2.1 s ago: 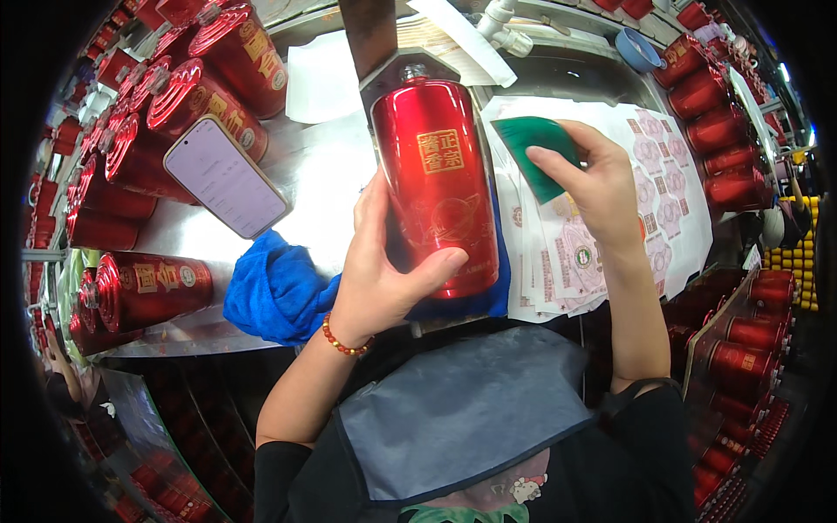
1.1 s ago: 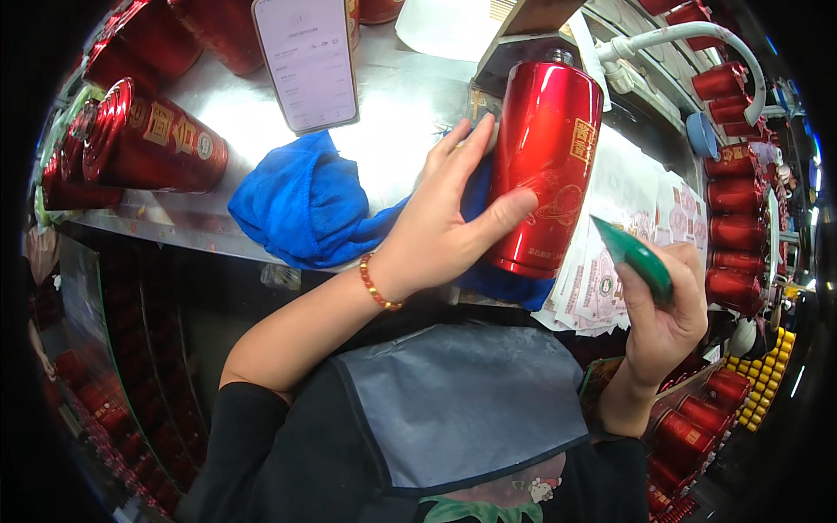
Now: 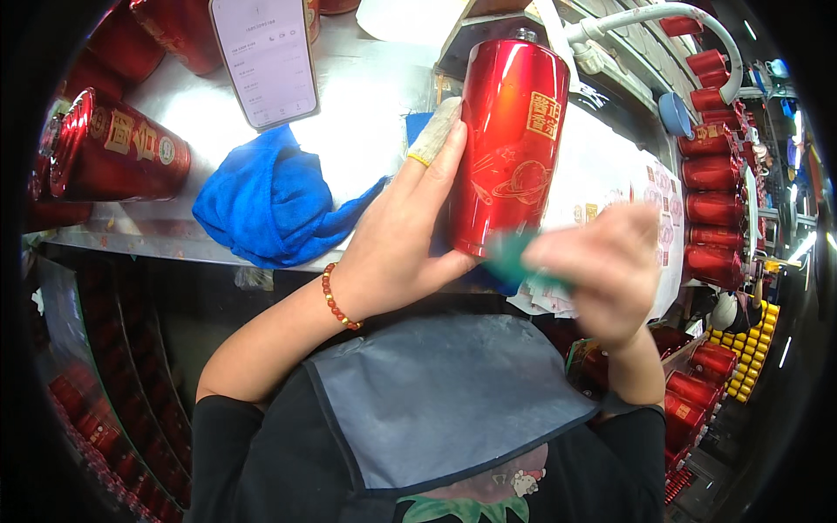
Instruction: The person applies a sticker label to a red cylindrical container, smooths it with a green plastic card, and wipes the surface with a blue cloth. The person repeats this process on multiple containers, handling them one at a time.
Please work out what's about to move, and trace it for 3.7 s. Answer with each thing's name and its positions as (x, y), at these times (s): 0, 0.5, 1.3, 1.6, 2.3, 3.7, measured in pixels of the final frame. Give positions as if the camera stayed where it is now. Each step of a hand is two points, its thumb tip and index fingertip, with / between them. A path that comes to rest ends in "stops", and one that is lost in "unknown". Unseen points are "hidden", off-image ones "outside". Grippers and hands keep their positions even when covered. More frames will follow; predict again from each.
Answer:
red bottle with gold lettering: (510, 146) (507, 146) (503, 148) (498, 151) (479, 158) (502, 148)
green plastic card: (517, 259) (550, 197) (636, 80) (593, 67) (552, 106) (619, 133)
left hand: (478, 243)/(466, 115) (466, 242)/(460, 116) (469, 247)/(460, 124) (460, 252)/(456, 135) (447, 259)/(439, 145) (463, 252)/(472, 141)
right hand: (560, 257)/(547, 236) (564, 214)/(563, 184) (607, 100)/(615, 79) (593, 53)/(583, 41) (554, 61)/(559, 66) (612, 77)/(616, 74)

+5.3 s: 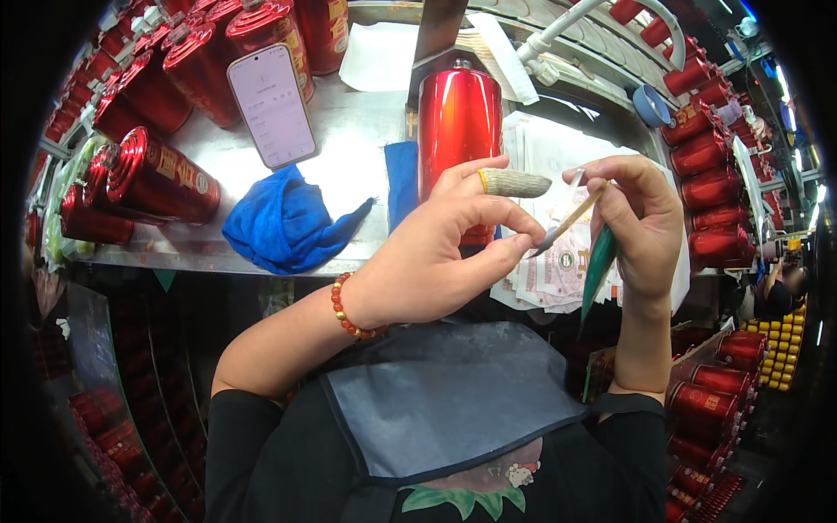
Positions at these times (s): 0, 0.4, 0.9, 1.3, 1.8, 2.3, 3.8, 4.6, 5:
green plastic card: (598, 268) (609, 288) (603, 306) (622, 315) (614, 308) (597, 311) (538, 299) stops
thin gold sticker strip: (570, 218) (588, 209) (572, 224) (565, 250) (541, 230) (529, 252) (471, 246) (453, 244) (468, 249)
left hand: (526, 254)/(537, 243) (512, 223)/(510, 150) (535, 240)/(531, 220) (504, 267)/(505, 247) (513, 289)/(545, 314) (476, 279)/(504, 259) (436, 249)/(427, 242) (448, 289)/(470, 262) (403, 271)/(417, 237)
right hand: (594, 189)/(587, 170) (616, 207)/(616, 189) (603, 231)/(605, 218) (606, 243)/(592, 238) (581, 227)/(559, 214) (580, 242)/(566, 228) (501, 247)/(510, 254) stops

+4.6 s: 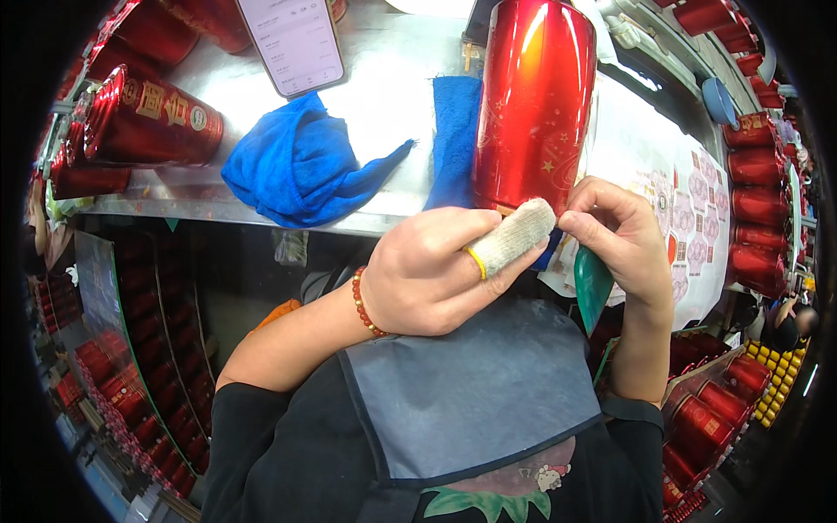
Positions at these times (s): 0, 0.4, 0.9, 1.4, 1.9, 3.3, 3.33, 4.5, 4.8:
green plastic card: (591, 285) (590, 285) (590, 286) (586, 287) (612, 313) (585, 292) (584, 292) stops
thin gold sticker strip: (505, 211) (520, 218) (522, 219) (505, 219) (533, 224) (501, 227) (500, 227) (502, 223) (497, 219)
left hand: (492, 265)/(527, 240) (439, 233)/(464, 198) (499, 205)/(529, 113) (477, 212)/(471, 109) (499, 217)/(462, 110) (500, 237)/(489, 109) (500, 237)/(484, 110) (487, 220)/(484, 110) (474, 213)/(470, 122)
right hand: (557, 219)/(568, 227) (555, 220)/(566, 229) (555, 222)/(563, 226) (554, 227)/(565, 236) (576, 240)/(584, 252) (553, 227)/(559, 235) (552, 227)/(558, 235) (548, 223)/(552, 231) (544, 221)/(547, 230)

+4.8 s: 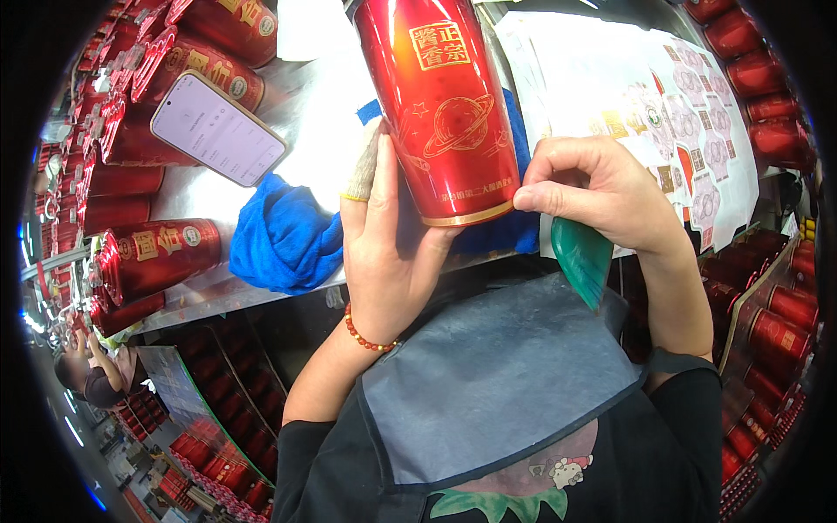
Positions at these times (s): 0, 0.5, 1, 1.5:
left hand: (451, 218)/(396, 142) (494, 248)/(501, 205) (481, 215)/(409, 101) (458, 234)/(379, 135)
right hand: (517, 201)/(529, 206) (518, 203)/(526, 209) (526, 209)/(538, 218) (529, 188)/(535, 186)

